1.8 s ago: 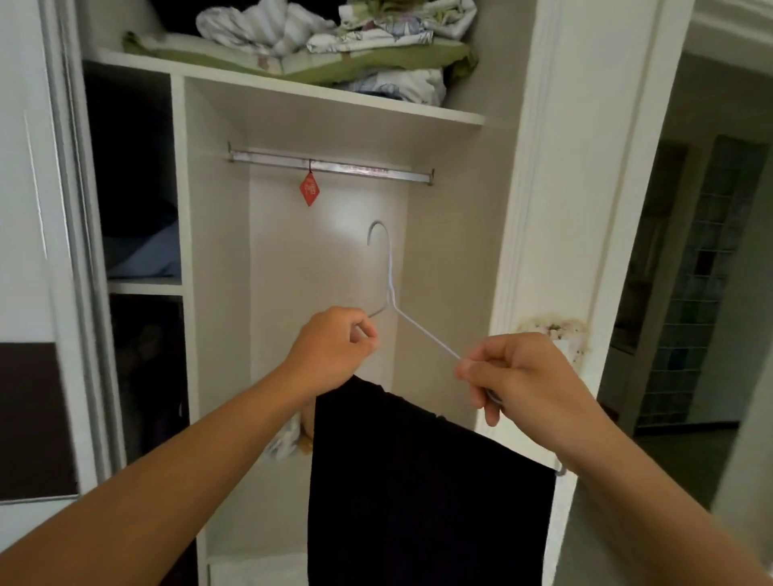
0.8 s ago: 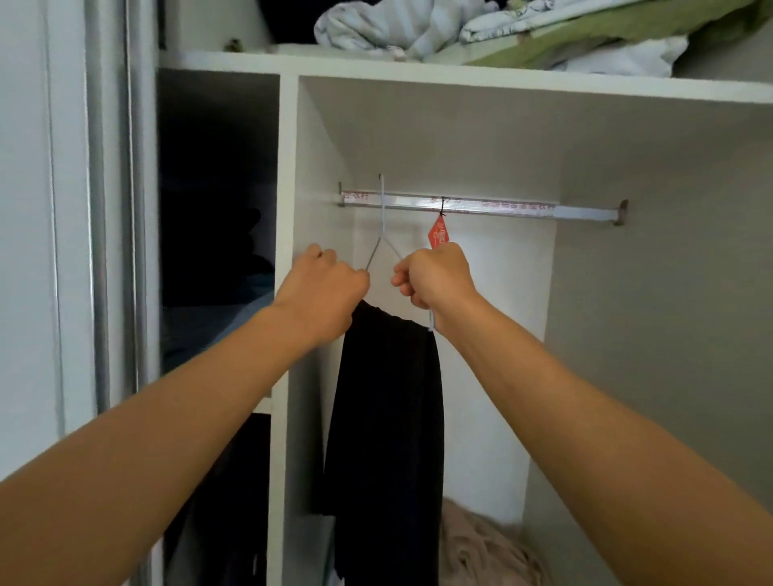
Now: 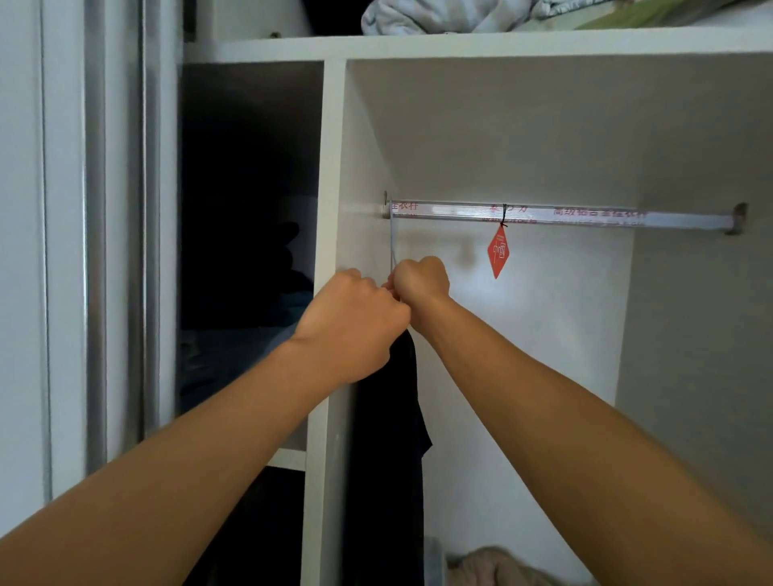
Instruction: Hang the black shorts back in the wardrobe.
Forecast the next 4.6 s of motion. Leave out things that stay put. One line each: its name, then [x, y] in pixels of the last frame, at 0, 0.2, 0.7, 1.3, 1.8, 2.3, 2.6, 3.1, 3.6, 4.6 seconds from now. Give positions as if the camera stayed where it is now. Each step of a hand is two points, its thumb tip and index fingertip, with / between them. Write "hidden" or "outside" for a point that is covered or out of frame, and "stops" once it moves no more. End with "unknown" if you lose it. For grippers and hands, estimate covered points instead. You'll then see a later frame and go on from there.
black shorts on a thin wire hanger: [386, 453] [390, 462] [395, 487] [400, 481] [400, 481] hidden hidden hidden hidden hidden
left hand: [384, 313]/[382, 319] [389, 317]/[377, 327] [405, 326]/[389, 330] outside/[562, 542] unknown
right hand: [403, 284]/[392, 284] [401, 290]/[398, 289] [443, 352]/[445, 364] outside unknown

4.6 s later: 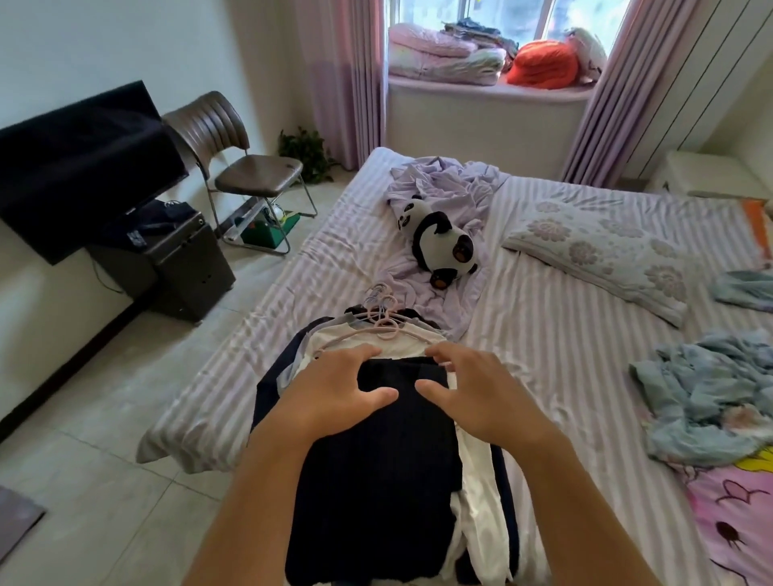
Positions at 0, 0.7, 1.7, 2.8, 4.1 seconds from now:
black shorts on a pink plastic hanger: [377, 465] [377, 465] [377, 424] [362, 461] hidden
left hand: [399, 388]/[387, 339] [352, 323]/[350, 309] [333, 319]/[336, 318] [255, 372]/[257, 345] unknown
right hand: [416, 379]/[422, 346] [415, 326]/[418, 311] [429, 319]/[426, 316] [360, 314]/[361, 317] unknown

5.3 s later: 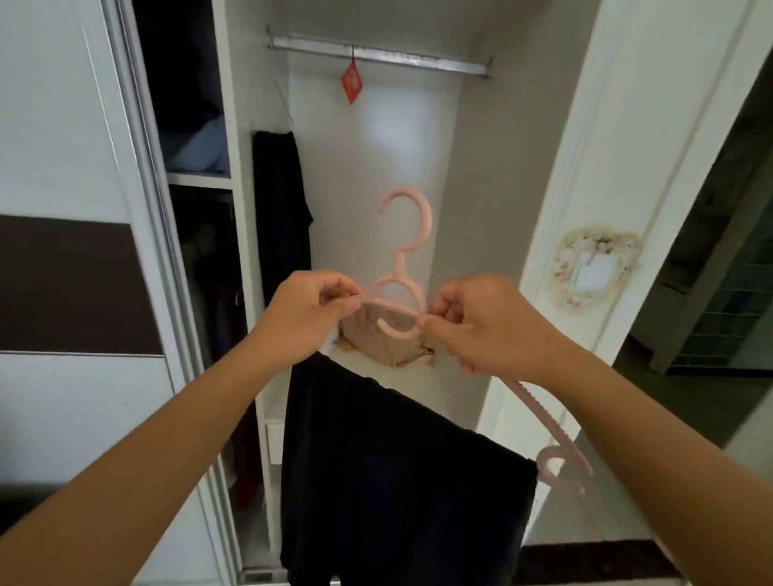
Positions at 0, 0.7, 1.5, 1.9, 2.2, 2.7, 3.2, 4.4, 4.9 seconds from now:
black shorts on a pink plastic hanger: [399, 477] [321, 254] [293, 186] [279, 189] [282, 190] [283, 197] [279, 195] [262, 204] hidden
left hand: [359, 300]/[368, 298] [304, 154]/[307, 139] [276, 119]/[276, 121] [273, 121]/[281, 119] [280, 120]/[281, 121] [273, 115]/[277, 115] [268, 117]/[276, 102] [351, 297]/[366, 281] [495, 432]/[537, 391]
right hand: [419, 316]/[438, 333] [341, 132]/[350, 144] [298, 75]/[301, 58] [273, 65]/[277, 53] [280, 85]/[285, 70] [277, 82]/[283, 72] [288, 84]/[291, 90] [369, 297]/[377, 292] [506, 458]/[540, 434]

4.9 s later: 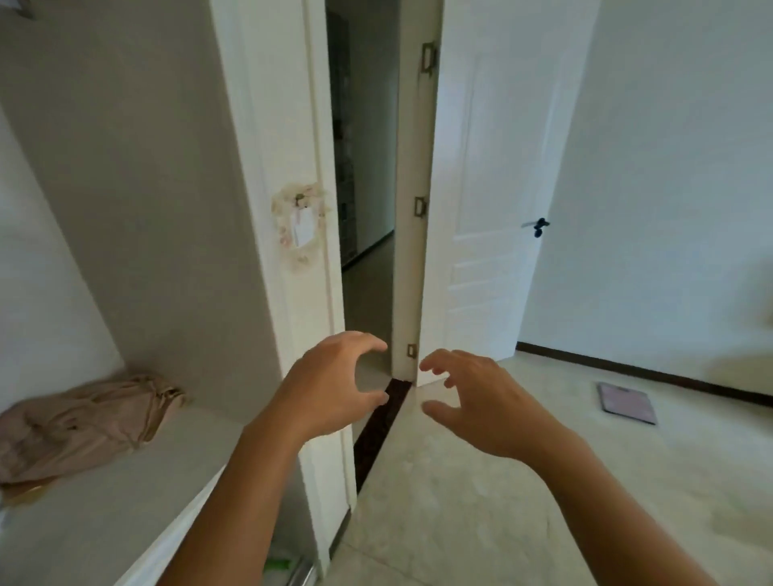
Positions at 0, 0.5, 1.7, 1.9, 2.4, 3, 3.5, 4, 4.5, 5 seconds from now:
left hand: [393, 391]/[390, 339] outside outside outside outside outside outside outside outside outside
right hand: [416, 401]/[415, 365] outside outside outside outside outside outside outside outside outside

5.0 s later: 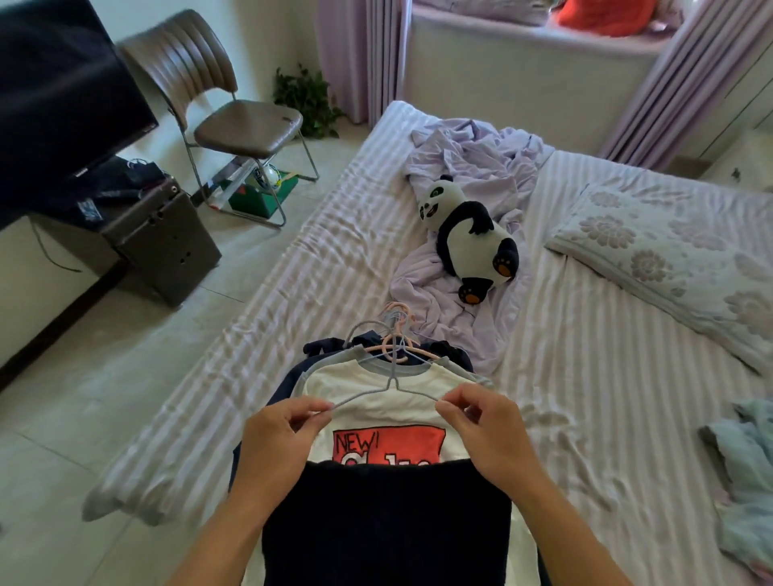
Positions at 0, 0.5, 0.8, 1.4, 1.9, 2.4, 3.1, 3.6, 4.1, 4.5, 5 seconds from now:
black shorts on a lavender-gray hanger: [386, 528] outside outside outside hidden hidden hidden hidden hidden hidden hidden
left hand: [334, 415]/[338, 405] [283, 555]/[299, 554] outside unknown
right hand: [436, 406]/[442, 416] [387, 538]/[378, 562] outside unknown

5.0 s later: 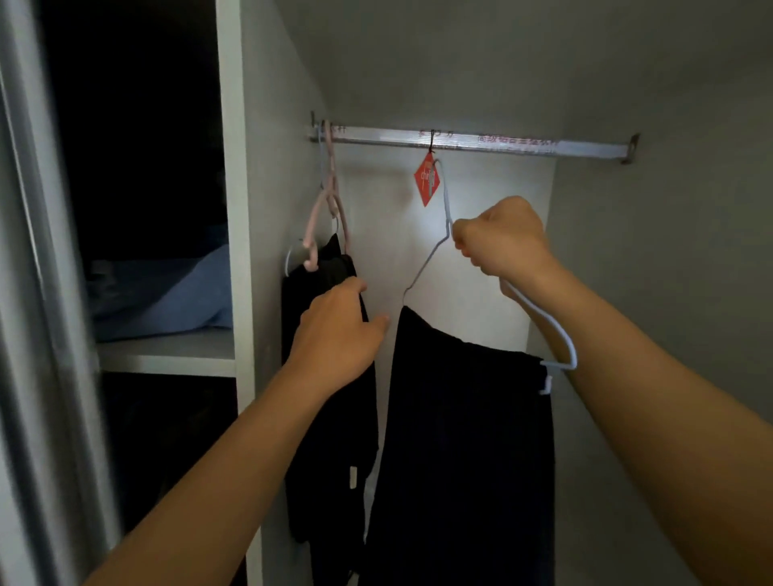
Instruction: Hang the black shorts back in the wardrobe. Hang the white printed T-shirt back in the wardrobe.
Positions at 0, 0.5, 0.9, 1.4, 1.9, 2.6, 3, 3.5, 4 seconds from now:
black shorts on a lavender-gray hanger: [465, 459] [372, 365] [365, 344] [356, 365] [360, 380] [360, 380] [360, 380] hidden hidden
left hand: [389, 309]/[366, 274] [368, 279]/[352, 259] [353, 250]/[349, 243] [352, 254]/[343, 253] [368, 282]/[344, 314] [440, 423]/[422, 369] outside unknown
right hand: [459, 232]/[466, 244] [394, 175]/[403, 171] [360, 142]/[365, 146] [348, 176]/[350, 183] [385, 221]/[382, 237] [446, 440]/[448, 404] outside unknown

